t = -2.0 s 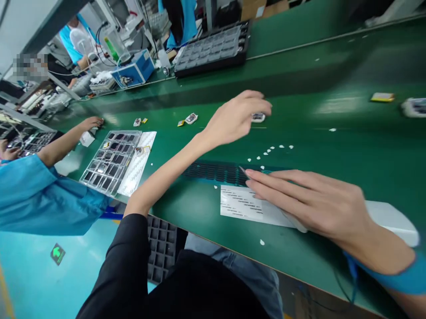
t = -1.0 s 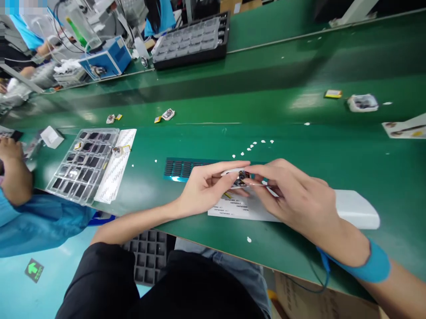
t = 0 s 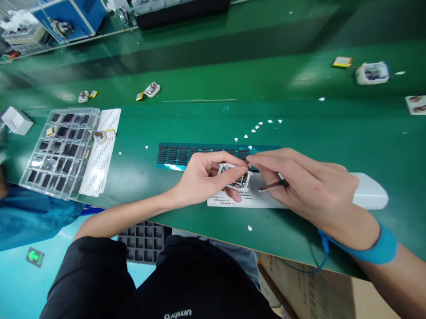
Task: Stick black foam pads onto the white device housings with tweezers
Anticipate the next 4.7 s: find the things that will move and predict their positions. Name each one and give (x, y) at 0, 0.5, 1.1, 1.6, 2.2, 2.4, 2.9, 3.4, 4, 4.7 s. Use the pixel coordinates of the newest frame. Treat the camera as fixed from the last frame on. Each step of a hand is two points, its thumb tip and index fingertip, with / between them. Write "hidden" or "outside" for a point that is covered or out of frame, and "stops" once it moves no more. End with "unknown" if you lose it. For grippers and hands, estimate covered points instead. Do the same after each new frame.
white device housing with yellow battery: (235, 177) (235, 174) (235, 171) (234, 170) (232, 175) (239, 180) (240, 178) (247, 186) (249, 190) (249, 185)
metal tweezers: (274, 185) (281, 187) (271, 178) (262, 189) (252, 198) (277, 194) (284, 165) (339, 152) (289, 154) (288, 149)
left hand: (266, 174)/(246, 173) (249, 164)/(248, 173) (243, 164)/(243, 160) (240, 164)/(238, 162) (242, 173)/(236, 172) (245, 179)/(238, 179) (261, 182)/(241, 171) (262, 189)/(254, 187) (242, 194)/(239, 191) (243, 189)/(236, 188)
right hand: (271, 161)/(246, 162) (258, 161)/(242, 160) (270, 159)/(251, 155) (275, 165)/(249, 166) (264, 175)/(245, 166) (258, 172)/(247, 178) (239, 175)/(248, 179) (291, 134)/(276, 171) (268, 147)/(267, 175) (265, 148)/(262, 169)

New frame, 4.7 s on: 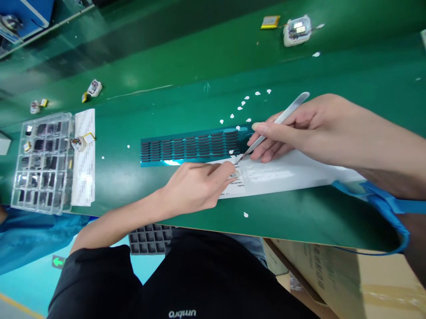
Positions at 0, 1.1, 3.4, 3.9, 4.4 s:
white device housing with yellow battery: (232, 175) (233, 162) (250, 186) (252, 188) (270, 228)
metal tweezers: (274, 126) (298, 108) (286, 142) (300, 145) (323, 151)
left hand: (232, 178)/(226, 177) (242, 174)/(246, 146) (239, 179)/(238, 178) (245, 184)/(240, 178) (255, 214)/(258, 220)
right hand: (247, 129)/(250, 152) (265, 106)/(255, 140) (267, 158)/(262, 159) unknown

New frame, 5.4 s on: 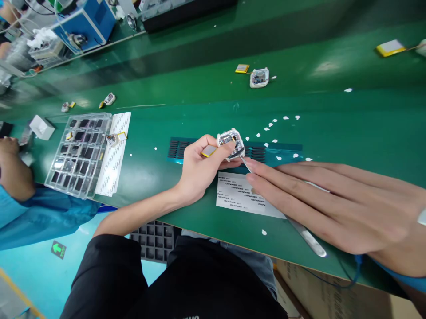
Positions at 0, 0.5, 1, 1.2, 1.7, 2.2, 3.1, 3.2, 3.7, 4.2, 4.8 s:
white device housing with yellow battery: (231, 144) (228, 147) (228, 148) (228, 151) (229, 157) (226, 161) (220, 163) (220, 163) (229, 155) (199, 91) (159, 83)
metal tweezers: (283, 208) (270, 212) (299, 211) (323, 203) (332, 191) (332, 186) (330, 197) (329, 196) (320, 187) (314, 193) (335, 170)
left hand: (235, 141)/(218, 154) (236, 141)/(218, 154) (236, 142)/(219, 156) (240, 146)/(223, 158) (251, 152)/(226, 161) (268, 150)/(228, 164) (267, 151)/(228, 166) (265, 150)/(228, 165) (246, 151)/(240, 140) (206, 95)/(196, 87) (214, 156)/(219, 151)
right hand: (274, 184)/(251, 181) (261, 198)/(238, 194) (286, 193)/(261, 176) (286, 190)/(262, 174) (306, 185)/(268, 176) (283, 176)/(264, 179) (304, 195)/(264, 188) (303, 196)/(266, 188) (298, 186)/(262, 175) (281, 171)/(266, 164) (299, 153)/(284, 142)

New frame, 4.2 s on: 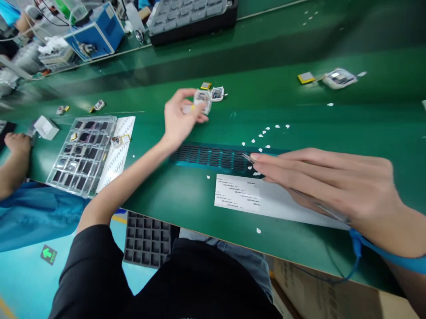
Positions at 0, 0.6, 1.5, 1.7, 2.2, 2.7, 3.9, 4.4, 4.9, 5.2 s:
white device housing with yellow battery: (202, 101) (144, 97) stops
white device housing with yellow battery: (217, 93) (217, 93) (217, 93) (217, 93) (215, 104) (244, 176) (240, 184) (238, 183) (234, 180) (232, 181)
metal tweezers: (300, 191) (317, 172) (312, 177) (302, 180) (318, 180) (279, 196) (291, 202) (288, 192) (264, 210) (249, 209)
left hand: (208, 104)/(199, 97) (214, 159)/(219, 155) (214, 131)/(219, 130) (207, 93)/(206, 87) (214, 107)/(208, 104) (256, 176)/(245, 162) (254, 183)/(260, 181) (256, 184)/(256, 179) (254, 184)/(240, 174) (247, 185)/(237, 179)
right hand: (273, 173)/(259, 164) (289, 157)/(274, 146) (284, 158)/(268, 150) (277, 161)/(262, 155) (289, 162)/(270, 160) (262, 171)/(259, 176) (262, 177)/(258, 175) (286, 168)/(273, 148) (274, 182)/(249, 172) (259, 186)/(233, 176)

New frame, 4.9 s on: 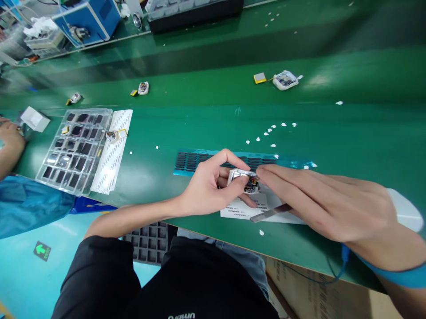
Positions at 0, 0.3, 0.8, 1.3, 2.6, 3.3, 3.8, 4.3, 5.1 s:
white device housing with yellow battery: (244, 182) (242, 182) (244, 187) (249, 183) (249, 188) (256, 197) (255, 198) (253, 183) (256, 190)
metal tweezers: (272, 213) (255, 211) (287, 185) (302, 184) (284, 166) (308, 165) (295, 163) (371, 133) (316, 154)
left hand: (262, 185)/(245, 174) (253, 185)/(242, 178) (258, 191)/(247, 182) (266, 184)/(249, 173) (260, 190)/(249, 182) (246, 196)/(257, 199) (248, 197)/(258, 198) (257, 188)/(269, 180) (261, 205)/(281, 193)
right hand: (282, 182)/(257, 172) (266, 187)/(239, 175) (252, 178)/(253, 184) (262, 176)/(260, 180) (252, 174)/(250, 185) (288, 163)/(286, 192) (273, 169)/(269, 186) (336, 134)/(300, 163) (288, 157)/(273, 182)

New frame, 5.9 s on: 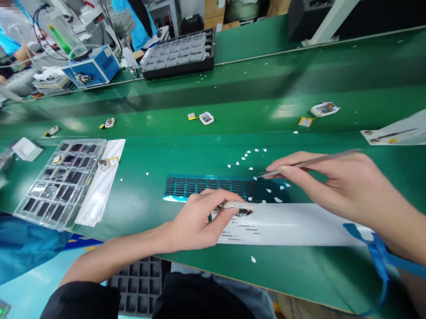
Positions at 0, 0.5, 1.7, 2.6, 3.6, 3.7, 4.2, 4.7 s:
white device housing with yellow battery: (236, 210) (247, 209) (205, 174) (210, 177) (200, 161) (183, 143) (162, 132) (148, 123)
white device housing with yellow battery: (206, 118) (206, 118) (206, 118) (206, 118) (206, 118) (206, 118) (206, 118) (182, 126)
metal tweezers: (308, 163) (290, 173) (273, 239) (255, 234) (269, 221) (265, 223) (262, 238) (252, 223)
left hand: (236, 208)/(246, 204) (240, 205)/(245, 203) (214, 172)/(200, 178) (216, 178)/(208, 166) (205, 161)/(197, 149) (185, 143)/(177, 133) (175, 115)/(177, 113) (180, 128)/(178, 121)
right hand: (277, 169)/(275, 185) (266, 181)/(257, 186) (284, 232)/(239, 210) (245, 220)/(223, 205) (243, 203)/(228, 193) (241, 202)/(228, 195) (252, 210)/(228, 206) (237, 213)/(221, 200)

